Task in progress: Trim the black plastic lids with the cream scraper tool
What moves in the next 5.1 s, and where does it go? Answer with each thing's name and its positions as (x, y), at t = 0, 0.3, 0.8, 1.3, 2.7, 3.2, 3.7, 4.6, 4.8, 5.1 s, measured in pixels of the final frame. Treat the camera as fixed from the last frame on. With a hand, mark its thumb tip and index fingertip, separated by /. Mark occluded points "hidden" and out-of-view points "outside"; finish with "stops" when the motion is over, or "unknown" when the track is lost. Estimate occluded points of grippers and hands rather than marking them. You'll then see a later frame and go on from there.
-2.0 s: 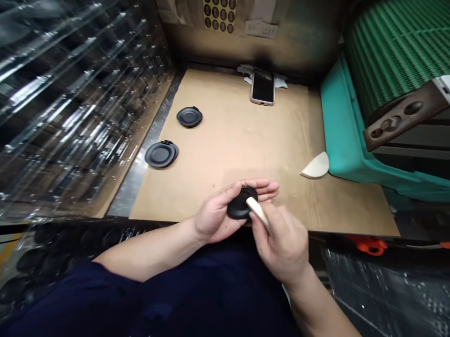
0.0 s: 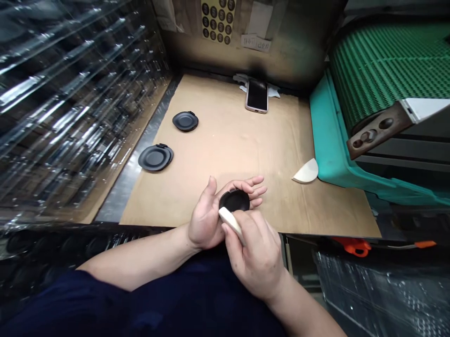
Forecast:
cream scraper tool: (231, 223) (226, 224) (257, 235) (242, 229) (257, 210) (257, 215) (279, 220) (257, 223) (238, 232) (239, 230)
left hand: (215, 174)/(252, 194) (218, 173)/(256, 194) (211, 172)/(258, 192) (232, 187)/(255, 195) (236, 189)/(264, 186) (234, 188)/(262, 184) (230, 186)/(263, 184) (229, 183)/(257, 180) (229, 185)/(255, 186) (231, 186)/(257, 189)
right hand: (233, 222)/(232, 210) (231, 230)/(224, 217) (253, 235)/(251, 225) (242, 234)/(238, 225) (259, 214)/(259, 204) (256, 219)/(254, 210) (270, 219)/(273, 210) (250, 227)/(250, 216) (242, 232)/(240, 220) (241, 231)/(236, 220)

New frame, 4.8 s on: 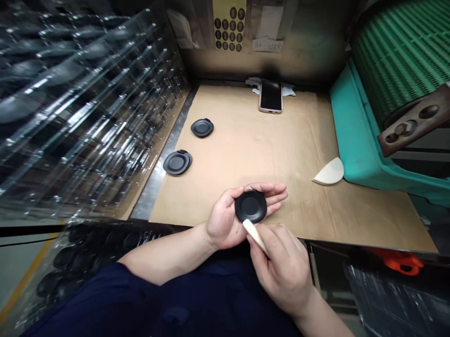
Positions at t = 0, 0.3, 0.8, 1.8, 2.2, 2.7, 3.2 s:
black plastic lid: (250, 207) (252, 207) (258, 210) (254, 212) (253, 214) (225, 199) (202, 189)
cream scraper tool: (255, 235) (255, 233) (254, 219) (244, 239) (299, 202) (286, 198) (287, 198)
left hand: (245, 187)/(271, 188) (246, 188)/(273, 191) (239, 179)/(283, 201) (243, 183)/(276, 198) (264, 237)/(247, 177) (227, 197)/(230, 195) (211, 193)/(210, 168)
right hand: (259, 235)/(256, 223) (258, 234)/(252, 222) (256, 226)/(251, 215) (253, 246)/(246, 234) (297, 209)/(301, 197) (283, 204)/(286, 193) (285, 204)/(287, 192)

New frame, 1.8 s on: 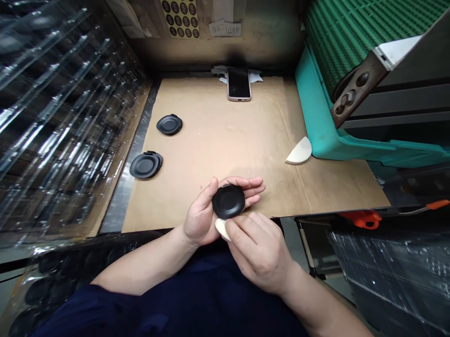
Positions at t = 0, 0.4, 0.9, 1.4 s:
black plastic lid: (229, 201) (226, 203) (200, 195) (177, 188)
cream scraper tool: (224, 229) (271, 184) (263, 183) (263, 183)
left hand: (216, 175)/(247, 184) (242, 224)/(210, 168) (202, 192)/(205, 190) (188, 191)/(182, 166)
right hand: (233, 234)/(224, 224) (272, 192)/(272, 179) (261, 190)/(262, 178) (262, 189)/(263, 178)

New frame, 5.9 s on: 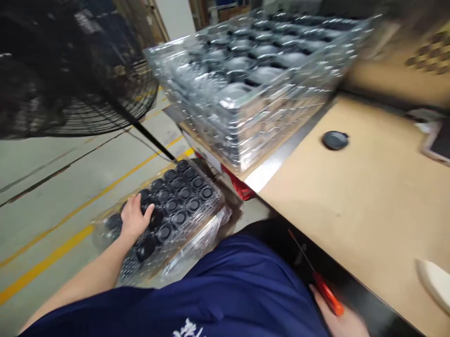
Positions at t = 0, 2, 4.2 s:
orange-handled tool: (323, 288) (357, 336) hidden
left hand: (155, 203)/(147, 191) (274, 225)/(279, 219) unknown
right hand: (318, 292)/(313, 287) (332, 324)/(330, 324) outside

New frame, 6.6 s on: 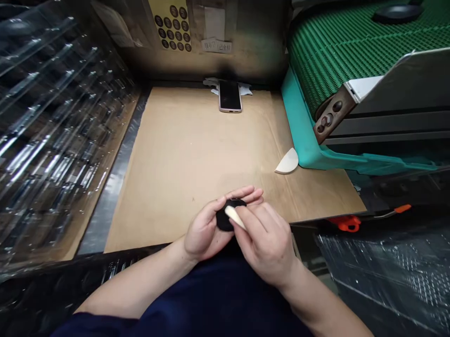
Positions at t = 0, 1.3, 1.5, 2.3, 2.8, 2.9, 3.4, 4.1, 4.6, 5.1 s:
cream scraper tool: (236, 217) (225, 224) (222, 227) (227, 218) (221, 222) (220, 230) (239, 223) (249, 217) (244, 221) (248, 238)
black plastic lid: (229, 214) (231, 206) (228, 208) (233, 209) (233, 209) (233, 210) (225, 209) (242, 218) (242, 217) (235, 221)
left hand: (223, 195)/(252, 189) (206, 185)/(242, 201) (206, 185)/(240, 201) (204, 184)/(240, 202) (200, 187)/(239, 200) (199, 188)/(238, 200) (218, 192)/(235, 191) (228, 192)/(255, 192) (224, 192)/(251, 195) (212, 190)/(250, 196)
right hand: (238, 222)/(234, 211) (227, 226)/(222, 219) (226, 231)/(220, 224) (228, 224)/(224, 221) (225, 226)/(221, 219) (223, 232)/(219, 228) (237, 226)/(235, 218) (250, 216)/(248, 209) (243, 228)/(241, 221) (246, 240)/(242, 232)

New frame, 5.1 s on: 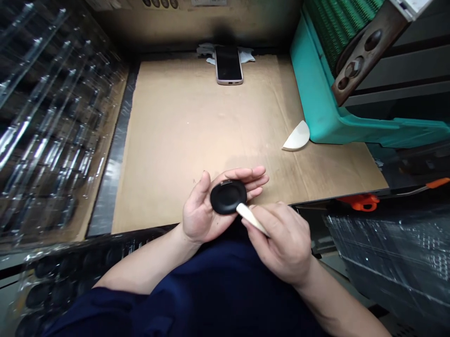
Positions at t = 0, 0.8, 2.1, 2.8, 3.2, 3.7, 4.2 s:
cream scraper tool: (252, 218) (232, 221) (242, 197) (235, 191) (237, 190) (242, 200) (241, 189)
left hand: (209, 169)/(251, 173) (220, 175)/(250, 180) (224, 173)/(257, 168) (225, 173)/(256, 170) (229, 173)/(257, 172) (219, 167)/(256, 168) (226, 175)/(252, 167)
right hand: (249, 220)/(245, 212) (234, 222)/(227, 214) (248, 205)/(243, 196) (243, 194)/(238, 186) (248, 195)/(241, 186) (250, 202)/(244, 192) (250, 195)/(244, 189)

